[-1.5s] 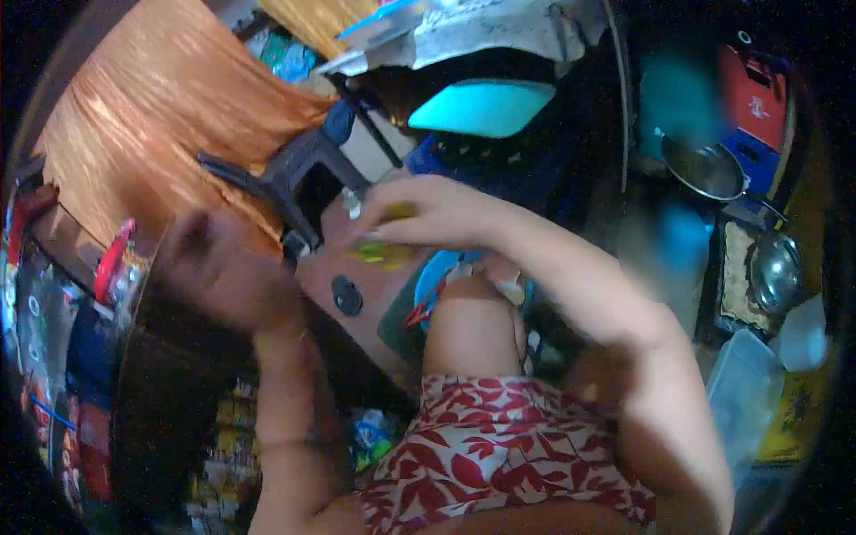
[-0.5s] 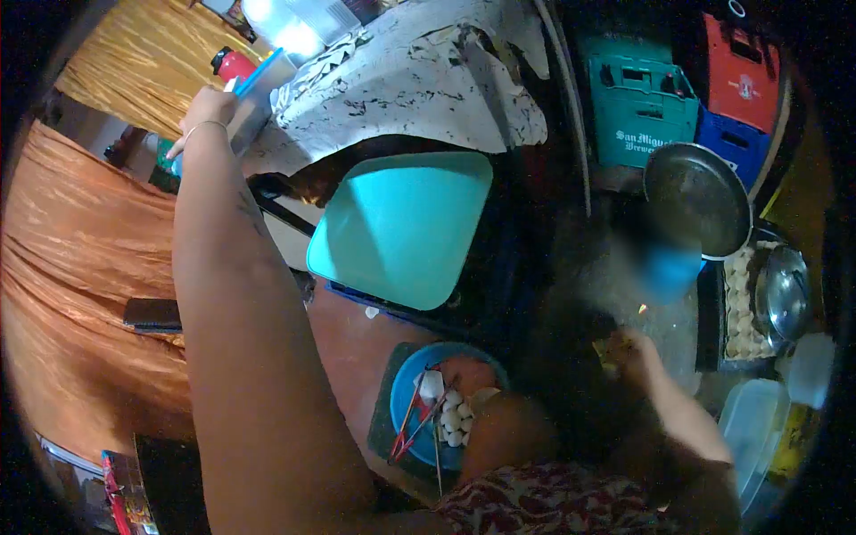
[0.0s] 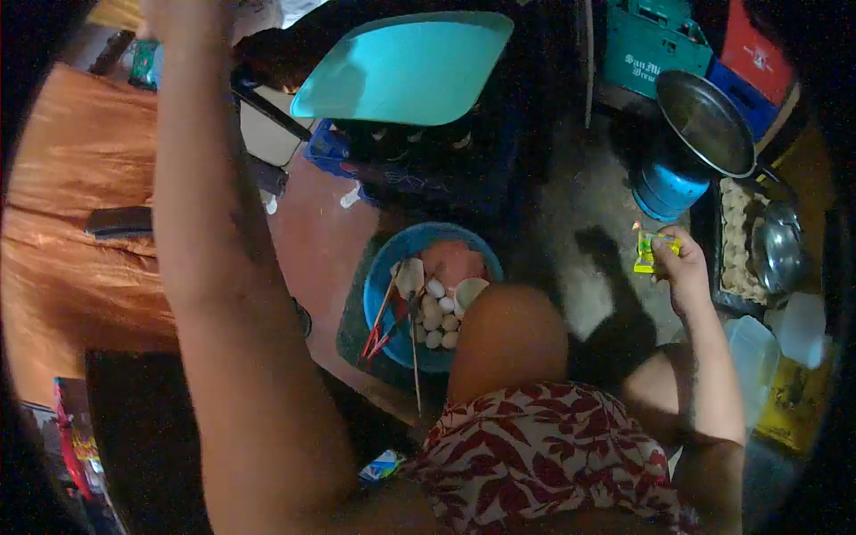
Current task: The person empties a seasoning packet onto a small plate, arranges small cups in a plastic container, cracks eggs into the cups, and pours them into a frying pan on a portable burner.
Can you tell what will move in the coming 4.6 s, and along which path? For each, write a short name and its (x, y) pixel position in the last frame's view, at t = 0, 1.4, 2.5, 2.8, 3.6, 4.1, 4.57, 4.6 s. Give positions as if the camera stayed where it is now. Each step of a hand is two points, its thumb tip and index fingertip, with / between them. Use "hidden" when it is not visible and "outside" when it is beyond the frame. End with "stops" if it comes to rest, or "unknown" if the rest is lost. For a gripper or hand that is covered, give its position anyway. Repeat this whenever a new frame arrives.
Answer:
yellow seasoning packet: (651, 251) (400, 43) (395, 21) (388, 16) (400, 31) (388, 29) (384, 24) (384, 22)
left hand: outside (384, 38)/(376, 42) (372, 35)/(374, 44) (378, 36)/(379, 44) (394, 46)/(377, 44) (389, 53)/(372, 56) (385, 51)/(371, 50) (384, 49)/(369, 48)
right hand: (654, 241)/(652, 242) (399, 41)/(418, 37) (399, 40)/(421, 25) (386, 40)/(388, 24) (399, 50)/(403, 32) (401, 50)/(397, 18) (407, 47)/(404, 10) (405, 46)/(404, 6)

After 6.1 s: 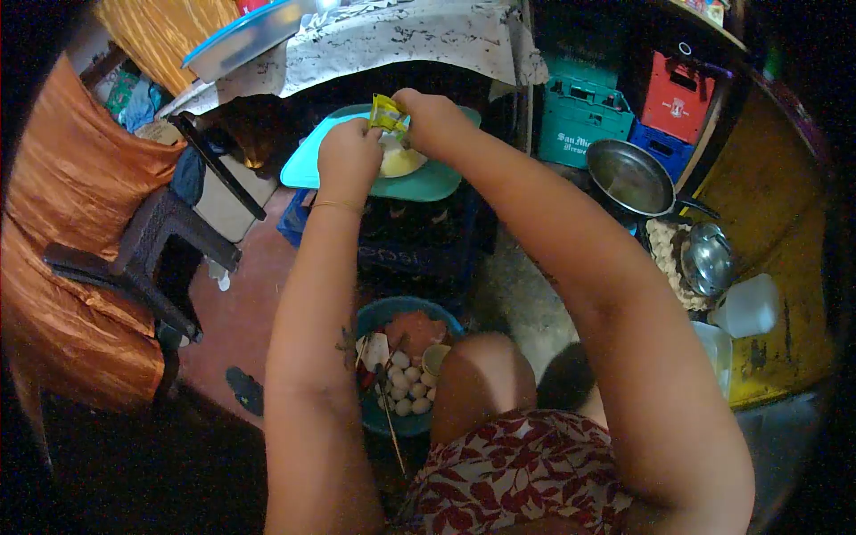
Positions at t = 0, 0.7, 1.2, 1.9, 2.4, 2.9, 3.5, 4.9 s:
yellow seasoning packet: (389, 115) (377, 112) (510, 126) (753, 475) (706, 528) outside stops
left hand: (380, 133)/(370, 135) (373, 128)/(363, 128) (533, 155)/(526, 147) (585, 281)/(583, 279) (599, 317)/(596, 308) (593, 309)/(587, 302) (578, 318)/(586, 311) (565, 346)/(569, 335)
right hand: (410, 129)/(400, 105) (421, 115)/(419, 96) (552, 155)/(549, 148) (752, 489)/(761, 487) outside (746, 473)/(759, 467) (612, 356)/(610, 333) (590, 371)/(591, 355)

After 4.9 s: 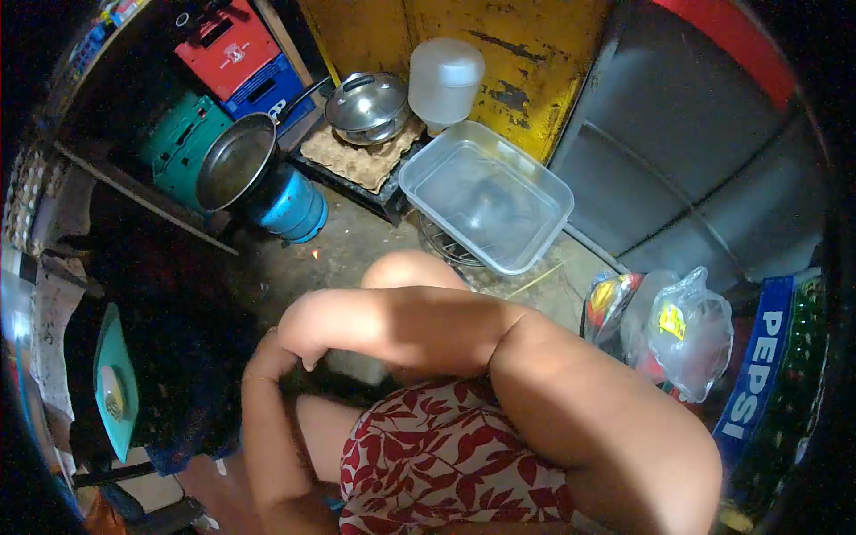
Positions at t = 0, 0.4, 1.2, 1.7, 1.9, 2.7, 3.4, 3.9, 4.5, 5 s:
translucent plastic jug: (444, 84) (444, 84) (444, 84) (444, 84) (445, 81) (442, 67) (343, 60) (120, 124) (128, 125) (142, 125)
white jug cap: hidden hidden hidden hidden hidden hidden (346, 172) (206, 155) (193, 129) (206, 128)
left hand: (309, 346)/(306, 332) (308, 345)/(303, 332) (303, 327)/(294, 316) (304, 326)/(295, 318) (311, 293)/(303, 289) (444, 81)/(409, 54) (325, 141)/(326, 138) (124, 171)/(147, 166) (136, 142)/(153, 142) (150, 141)/(166, 146)
right hand: (312, 365)/(305, 349) (330, 355)/(314, 340) (332, 320)/(323, 295) (387, 141)/(401, 120) (473, 67)/(475, 79) (493, 55)/(478, 60) (407, 3)/(361, 16) (212, 127)/(193, 158) (195, 110)/(201, 112) (203, 131)/(204, 123)

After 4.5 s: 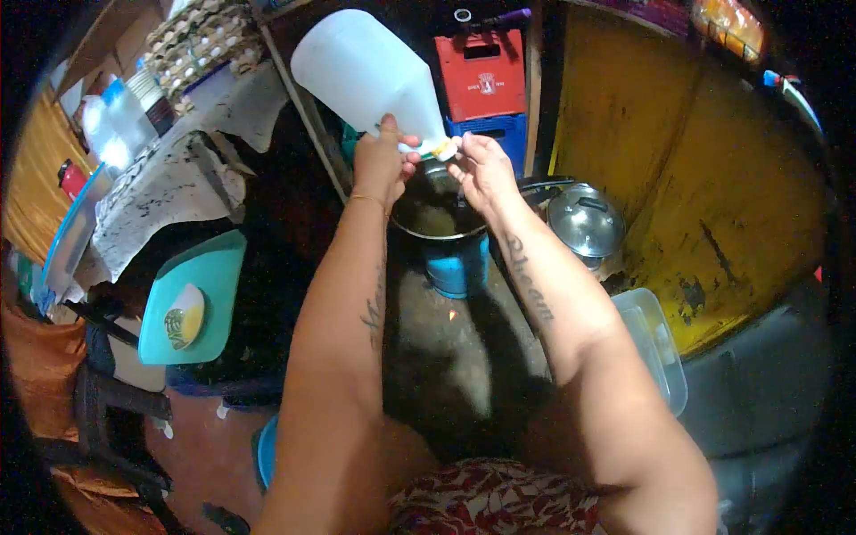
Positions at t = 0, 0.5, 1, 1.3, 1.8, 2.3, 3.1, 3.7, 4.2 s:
translucent plastic jug: (368, 80) (382, 92) (409, 102) (398, 100) (411, 108) (351, 126) (385, 141) (557, 186) (746, 460)
white jug cap: (449, 150) (458, 155) (463, 183) (458, 180) (459, 197) (455, 174) (505, 243) (678, 398) hidden
left hand: (387, 115)/(402, 129) (397, 123)/(408, 141) (416, 143)/(415, 158) (419, 149)/(417, 162) (417, 156)/(419, 168) (381, 146)/(406, 161) (418, 206)/(448, 236) (579, 297)/(576, 285) (617, 400)/(616, 384)
right hand: (466, 134)/(464, 137) (455, 158)/(456, 148) (473, 188)/(470, 174) (468, 191)/(467, 176) (469, 192)/(471, 177) (445, 184)/(460, 167) (464, 281)/(474, 274) (695, 371)/(666, 380) unknown

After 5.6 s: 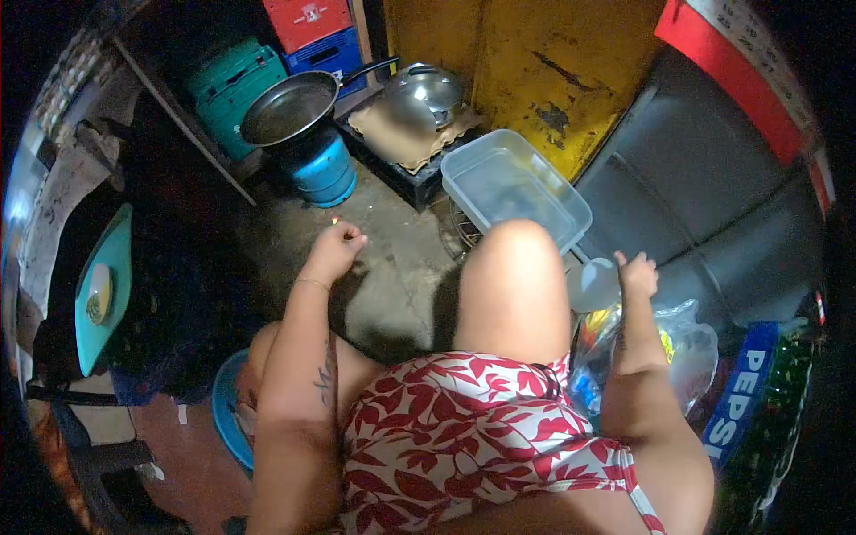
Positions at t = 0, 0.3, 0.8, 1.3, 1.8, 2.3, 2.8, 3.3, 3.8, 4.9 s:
clear rectangular plastic container: (516, 191) (516, 191) (513, 199) (503, 207) (500, 214) (446, 233) (356, 240) (346, 237) (354, 253) (338, 241)
left hand: (364, 238)/(356, 239) (376, 226)/(368, 234) (460, 180)/(456, 200) (463, 190)/(467, 196) (460, 196)/(466, 205) (391, 223)/(401, 231) (326, 269)/(337, 264) (338, 261)/(343, 259) (348, 273)/(358, 275) (310, 241)/(323, 241)
right hand: (619, 255)/(640, 258) (607, 181)/(621, 195) (568, 171)/(557, 197) (551, 172)/(539, 185) (542, 176)/(530, 191) (482, 182)/(473, 198) (349, 184)/(358, 185) (320, 190)/(326, 190) (329, 205)/(335, 205) (334, 223)/(319, 203)

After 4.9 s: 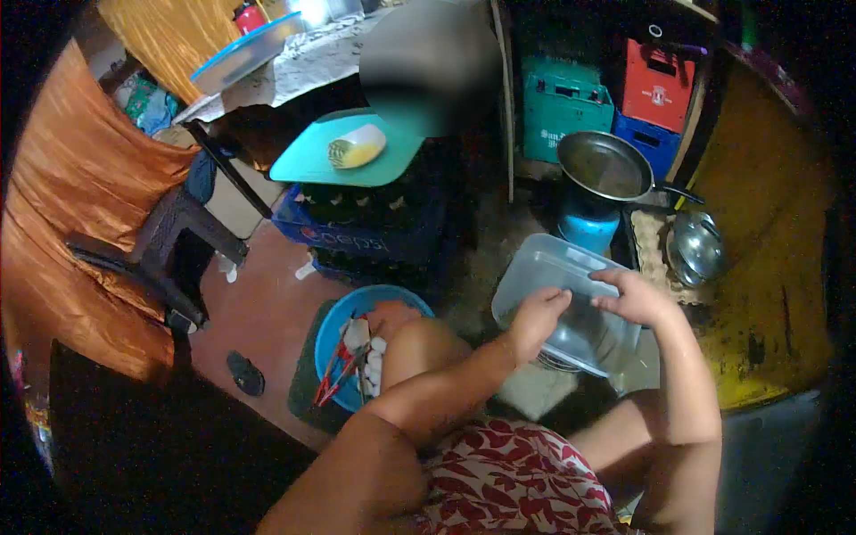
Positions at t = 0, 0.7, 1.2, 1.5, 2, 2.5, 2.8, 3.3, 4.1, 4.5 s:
white and green patterned cloth: hidden (325, 17) (325, 17) (407, 7) outside (728, 442) (694, 486) (689, 486) (760, 391) (798, 178)
left hand: (569, 295)/(572, 302) (393, 22)/(367, 15) (402, 2)/(375, 14) outside/(390, 4) outside (750, 427)/(751, 404) (730, 463)/(714, 463) (724, 467)/(714, 484) (734, 415)/(761, 386) (715, 169)/(727, 144)
right hand: (597, 303)/(596, 276) (593, 298)/(596, 264) (601, 290)/(608, 255) (594, 287)/(599, 252) (608, 271)/(625, 228) (752, 462)/(753, 413) (720, 503)/(720, 470) (713, 466)/(722, 451) (757, 406)/(754, 381) (706, 411)/(707, 414)

